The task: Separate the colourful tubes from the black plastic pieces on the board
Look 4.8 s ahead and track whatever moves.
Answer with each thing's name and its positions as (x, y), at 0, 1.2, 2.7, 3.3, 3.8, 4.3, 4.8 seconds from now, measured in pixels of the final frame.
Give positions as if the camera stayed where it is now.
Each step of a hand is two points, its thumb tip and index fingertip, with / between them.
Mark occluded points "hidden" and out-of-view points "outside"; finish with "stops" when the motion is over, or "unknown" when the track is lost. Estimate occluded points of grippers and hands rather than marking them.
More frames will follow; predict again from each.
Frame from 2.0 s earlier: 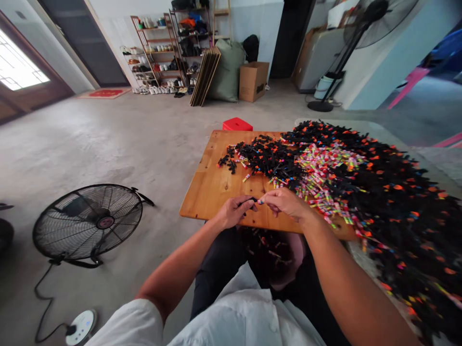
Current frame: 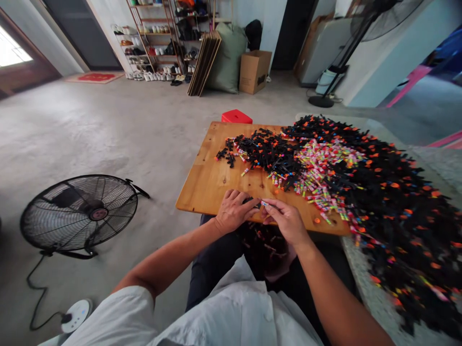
colourful tube: (263, 204) (270, 246) hidden hidden hidden hidden hidden
black plastic piece: hidden (224, 155) (248, 191) (252, 198) (253, 200) (253, 209) hidden
colourful tube: hidden hidden (259, 196) (262, 200) (262, 201) (262, 209) hidden
left hand: (258, 212)/(260, 201) (233, 167)/(234, 159) (252, 194)/(257, 191) (260, 205)/(258, 199) (262, 206)/(258, 199) (260, 212)/(259, 207) (225, 151)/(220, 151)
right hand: (266, 205)/(260, 202) (277, 240)/(276, 241) (260, 198)/(254, 194) (262, 201)/(256, 200) (264, 202)/(258, 201) (262, 209)/(258, 210) (257, 190)/(256, 196)

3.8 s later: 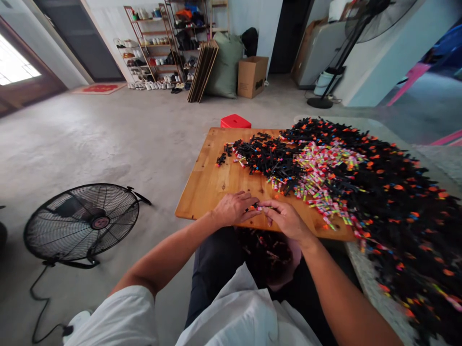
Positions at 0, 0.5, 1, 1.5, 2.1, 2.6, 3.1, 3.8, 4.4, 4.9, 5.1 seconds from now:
black plastic piece: (221, 160) (221, 160) (220, 156) (213, 170) (240, 179) (250, 192) (249, 195) hidden hidden hidden hidden
colourful tube: hidden hidden hidden (240, 161) (254, 180) (260, 191) (257, 193) hidden hidden hidden hidden
clump of black plastic pieces: hidden hidden hidden hidden (244, 148) (244, 148) (244, 148) (247, 144) (249, 154) (246, 176) (246, 176)
left hand: (261, 212)/(258, 205) (260, 219)/(259, 213) (224, 157)/(219, 156) (218, 178)/(218, 174) (249, 184)/(252, 184) (255, 196)/(257, 198) (257, 200)/(250, 204) (244, 154)/(241, 143) (255, 155)/(246, 154) (229, 167)/(227, 162) (204, 168)/(201, 163)
right hand: (263, 208)/(257, 207) (262, 216)/(258, 216) (257, 195)/(256, 201) (242, 166)/(239, 166) (257, 180)/(255, 180) (261, 189)/(259, 191) (258, 189)/(255, 193) (271, 232)/(269, 238) (259, 200)/(256, 203) (258, 190)/(260, 195) (244, 190)/(244, 189)

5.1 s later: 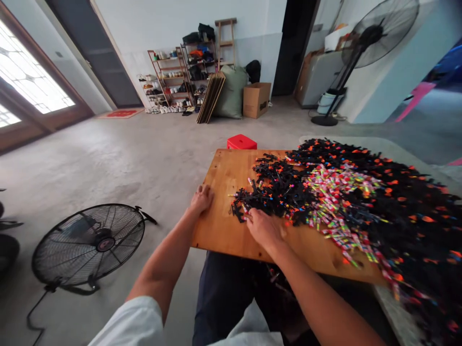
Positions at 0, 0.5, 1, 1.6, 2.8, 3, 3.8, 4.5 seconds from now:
black plastic piece: hidden hidden (245, 216) (260, 233) (262, 271) (263, 272) hidden hidden
colourful tube: (245, 210) (251, 217) (259, 224) (274, 235) (280, 268) (278, 272) (273, 279) hidden
black plastic piece: hidden hidden hidden hidden hidden hidden (259, 210) (208, 212)
colourful tube: (203, 191) hidden hidden (220, 224) (220, 224) (220, 224) (220, 224) (214, 220)
left hand: (211, 192)/(208, 187) (235, 219)/(243, 209) (245, 226)/(249, 218) (270, 246)/(269, 243) (279, 279)/(275, 276) (278, 280)/(273, 277) (269, 220)/(265, 209) (217, 208)/(214, 206)

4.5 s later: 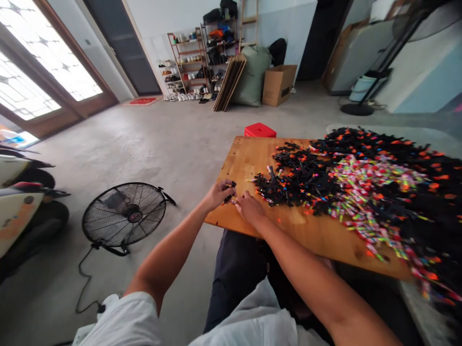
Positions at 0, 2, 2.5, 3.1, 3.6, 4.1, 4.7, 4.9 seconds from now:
black plastic piece: hidden hidden (268, 197) (254, 197) (263, 196) (269, 201) (274, 202) (275, 203)
colourful tube: hidden hidden hidden (262, 195) (273, 200) (275, 208) (282, 207) (283, 207)
right hand: (238, 204)/(238, 203) (287, 225)/(285, 226) (286, 215)/(283, 215) (267, 204)/(267, 200) (276, 206)/(274, 207) (278, 211)/(275, 210) (287, 211)/(285, 205) (288, 211)/(286, 205)

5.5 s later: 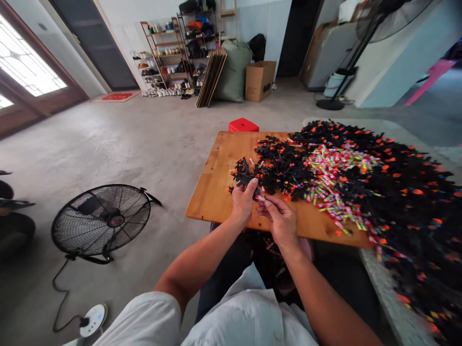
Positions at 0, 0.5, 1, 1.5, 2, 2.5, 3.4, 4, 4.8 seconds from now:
black plastic piece: hidden hidden (241, 196) (238, 201) (244, 200) (246, 202) (248, 204) (253, 217) hidden
colourful tube: hidden hidden (251, 187) (249, 186) (257, 196) (260, 201) (263, 203) (267, 219) hidden
left hand: (257, 177)/(257, 188) (260, 184)/(258, 192) (238, 194)/(241, 192) (238, 208)/(239, 202) (252, 205)/(254, 199) (255, 207)/(257, 202) (257, 210)/(259, 208) (260, 224)/(267, 217) unknown
right hand: (266, 202)/(264, 197) (271, 201)/(271, 199) (279, 232)/(281, 239) (250, 185)/(252, 188) (260, 198)/(257, 196) (262, 202)/(258, 201) (267, 206)/(259, 202) (270, 223)/(264, 219) (238, 187)/(238, 187)

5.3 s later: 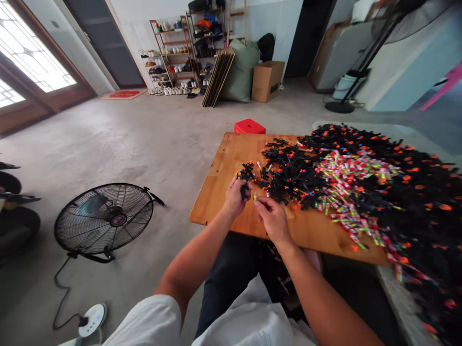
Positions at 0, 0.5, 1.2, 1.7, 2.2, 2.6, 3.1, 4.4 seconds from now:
black plastic piece: (245, 190) (256, 195) (260, 199) (265, 202) (271, 214) hidden hidden hidden
colourful tube: (256, 199) (267, 203) (269, 207) (273, 210) (287, 228) (292, 261) hidden hidden
black plastic piece: hidden hidden hidden hidden (247, 178) (249, 170) (247, 178) (261, 200)
colourful tube: hidden hidden hidden hidden hidden hidden (267, 190) (270, 209)
left hand: (246, 179)/(243, 183) (256, 182)/(253, 182) (255, 185)/(252, 184) (261, 188)/(258, 184) (260, 199)/(259, 200) (249, 183)/(256, 175) (252, 181)/(251, 182) (258, 182)/(254, 183)
right hand: (255, 202)/(254, 201) (266, 203)/(267, 202) (268, 209)/(269, 207) (270, 212)/(271, 211) (285, 230)/(284, 228) (294, 257)/(296, 262) (268, 195)/(269, 194) (271, 211)/(270, 209)

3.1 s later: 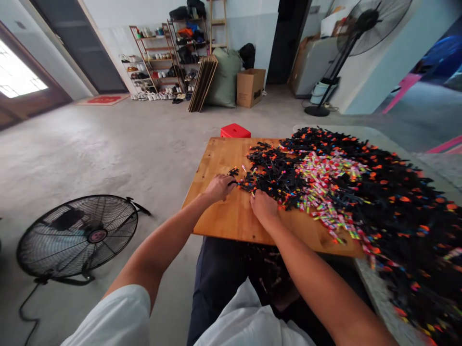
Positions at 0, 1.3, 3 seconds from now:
black plastic piece: (232, 183) (244, 204) (258, 216)
colourful tube: (253, 193) (253, 213) (271, 230)
left hand: (237, 185)/(236, 186) (242, 187)/(238, 188) (242, 200)/(242, 196)
right hand: (254, 198)/(255, 197) (254, 215)/(253, 212) (275, 232)/(270, 232)

